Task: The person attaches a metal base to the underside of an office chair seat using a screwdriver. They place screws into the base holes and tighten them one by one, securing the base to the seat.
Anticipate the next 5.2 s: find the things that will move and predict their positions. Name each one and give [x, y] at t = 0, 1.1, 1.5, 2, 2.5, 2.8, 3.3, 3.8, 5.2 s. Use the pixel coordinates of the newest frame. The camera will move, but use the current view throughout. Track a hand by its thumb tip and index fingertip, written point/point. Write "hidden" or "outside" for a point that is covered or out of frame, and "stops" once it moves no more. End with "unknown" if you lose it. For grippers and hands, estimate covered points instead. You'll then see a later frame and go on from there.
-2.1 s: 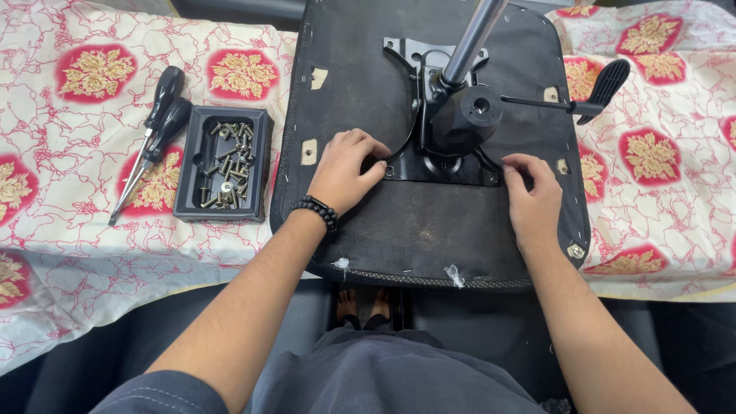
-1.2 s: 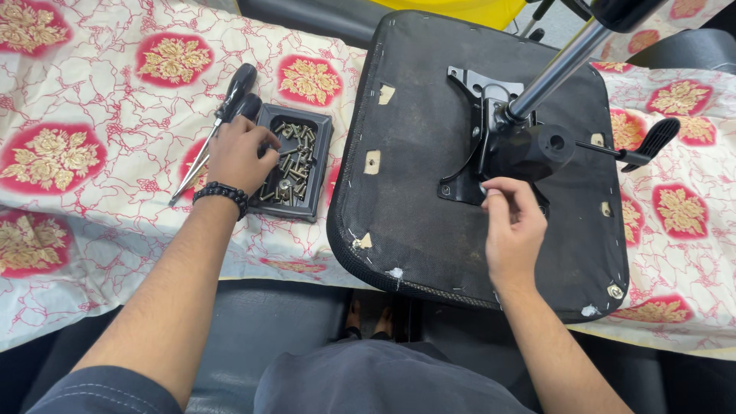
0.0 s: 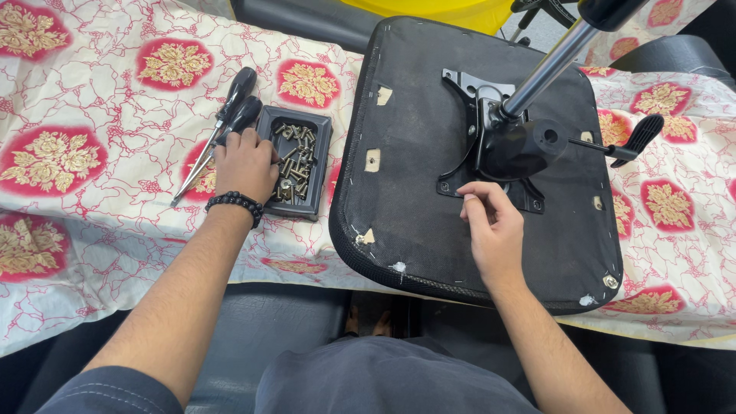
small metal screw: hidden hidden [484, 201] [563, 197] [546, 200] [546, 202] [492, 189] [451, 176] [454, 184]
left hand: [274, 166]/[271, 159] [465, 204]/[453, 178] [452, 177]/[448, 164] [453, 173]/[446, 171] [454, 174]/[446, 172] [454, 174]/[447, 172] [443, 183]/[450, 171] [444, 175]/[445, 169] [438, 175]/[446, 171]
right hand: [468, 197]/[459, 194] [451, 215]/[453, 200] [478, 203]/[482, 189] [562, 197]/[569, 193] [547, 202]/[553, 194] [545, 205]/[553, 198] [495, 193]/[500, 183] [452, 182]/[457, 173] [449, 193]/[460, 177]

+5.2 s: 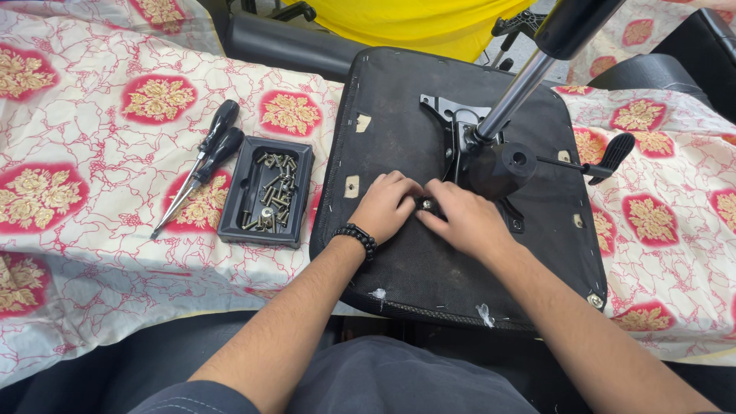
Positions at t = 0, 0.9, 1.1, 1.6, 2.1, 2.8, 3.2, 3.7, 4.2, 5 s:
screwdriver with thick black handle: [201, 176] [201, 176] [201, 176] [207, 166] [208, 154] [413, 187] [504, 196] [484, 164] [473, 164] [460, 156]
left hand: [411, 197]/[419, 192] [243, 157]/[248, 153] [225, 159]/[214, 143] [227, 167]/[209, 149] [226, 154]/[209, 138] [420, 146]/[431, 149] [407, 185]/[407, 173] [421, 203]/[422, 195] [419, 204]/[418, 196] [463, 170]/[453, 145]
right hand: [421, 214]/[432, 197] [415, 208]/[439, 210] [414, 202]/[433, 210] [414, 210]/[438, 212] [414, 208]/[434, 216] [393, 234]/[391, 233] [453, 218]/[447, 220] [439, 176]/[437, 180] [434, 180]/[431, 182] [425, 202]/[428, 184]

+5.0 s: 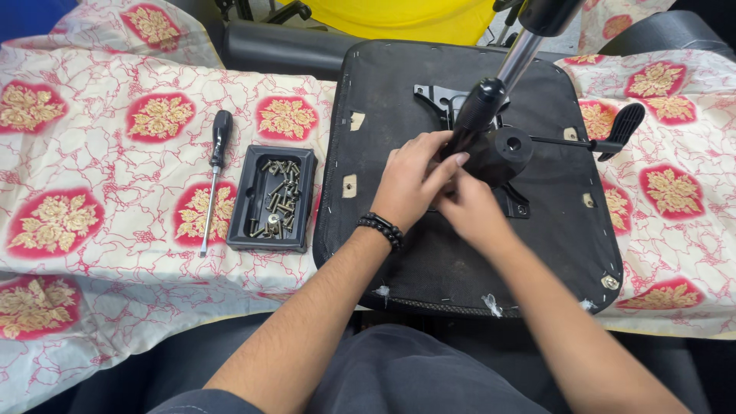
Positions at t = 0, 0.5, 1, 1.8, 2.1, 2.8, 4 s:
screwdriver with thick black handle: [457, 146] [459, 140] [454, 144] [475, 133] [471, 138] [483, 148] [474, 141]
left hand: [463, 160]/[452, 133] [455, 155]/[454, 129] [458, 164]/[450, 139] [464, 158]/[463, 132] [459, 154]/[466, 136] [462, 147]/[480, 152] [466, 156]/[465, 134]
right hand: [430, 194]/[432, 175] [475, 132]/[478, 89] [465, 142]/[464, 97] [480, 115]/[489, 90] [461, 129]/[487, 98] [477, 116]/[482, 92] [482, 98]/[485, 73]

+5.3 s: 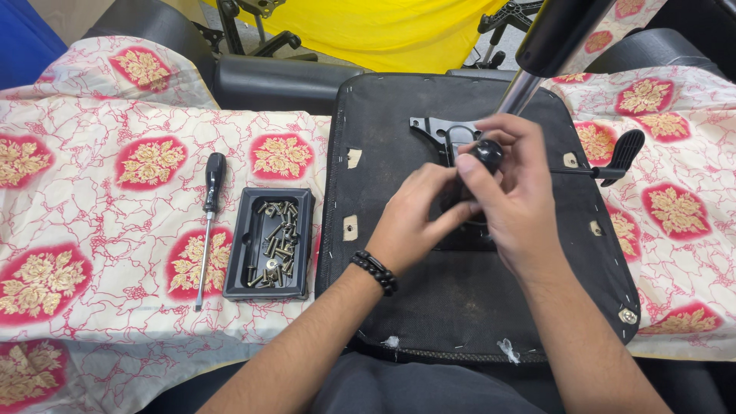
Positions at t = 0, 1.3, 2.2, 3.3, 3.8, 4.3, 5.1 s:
left hand: [474, 209]/[461, 171] [469, 207]/[462, 180] [499, 199]/[501, 163] [489, 208]/[483, 167] [483, 201]/[471, 159] [489, 187]/[460, 155] [455, 207]/[459, 174]
right hand: [467, 154]/[474, 117] [472, 162]/[484, 124] [473, 158]/[474, 139] [485, 165]/[478, 149] [476, 163]/[481, 146] [459, 159]/[465, 147] [478, 164]/[486, 138]

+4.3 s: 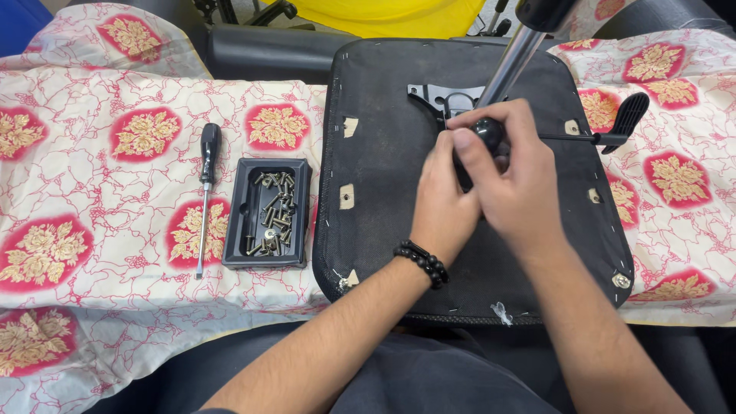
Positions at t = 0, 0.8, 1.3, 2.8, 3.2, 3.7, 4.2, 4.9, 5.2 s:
screwdriver with thick black handle: [469, 164] [470, 171] [466, 172] [449, 169] [451, 171] [455, 172] [459, 182] [447, 174] [451, 176]
left hand: [495, 164]/[467, 131] [459, 185]/[465, 152] [421, 212]/[420, 195] [423, 214]/[419, 205] [424, 212]/[421, 205] [425, 214]/[421, 206] [426, 211]/[425, 192] [432, 205]/[425, 203] [432, 207]/[425, 205]
right hand: [466, 132]/[473, 121] [485, 138]/[495, 112] [463, 151]/[508, 125] [458, 166]/[461, 106] [447, 157]/[474, 109] [467, 162]/[484, 113] [455, 157]/[502, 130] [442, 176]/[455, 150] [449, 164]/[467, 142]

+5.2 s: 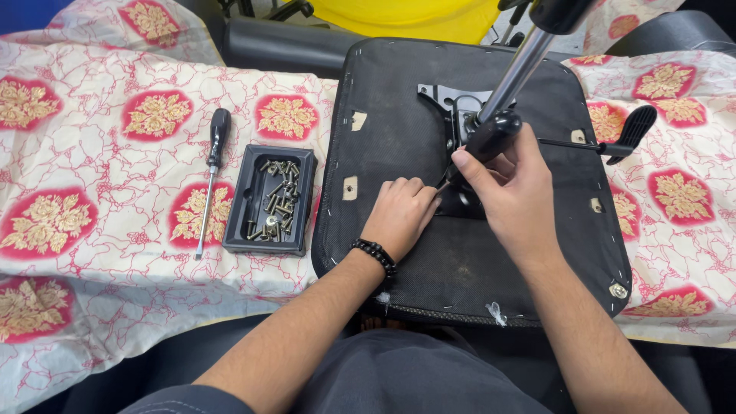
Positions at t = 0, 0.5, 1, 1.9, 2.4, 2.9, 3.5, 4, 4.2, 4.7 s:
screwdriver with thick black handle: [462, 166] [417, 148] [383, 166] [392, 167] stops
small metal screw: hidden hidden hidden hidden hidden hidden hidden [463, 204] [548, 206] [537, 209]
left hand: [438, 200]/[431, 197] [365, 192]/[360, 187] [264, 197]/[257, 192] [257, 177]/[251, 179] [253, 198]/[253, 190] [246, 219]/[243, 209] [384, 158]/[381, 156] [457, 207]/[455, 168] [460, 214]/[461, 184] [469, 217]/[458, 163]
right hand: [460, 154]/[481, 134] [417, 92]/[426, 86] [375, 138]/[395, 122] [390, 141]/[416, 109] [385, 162]/[396, 136] [384, 162]/[394, 137] [393, 190]/[390, 175] [466, 214]/[465, 201] [548, 206]/[551, 196] [536, 214]/[542, 202]

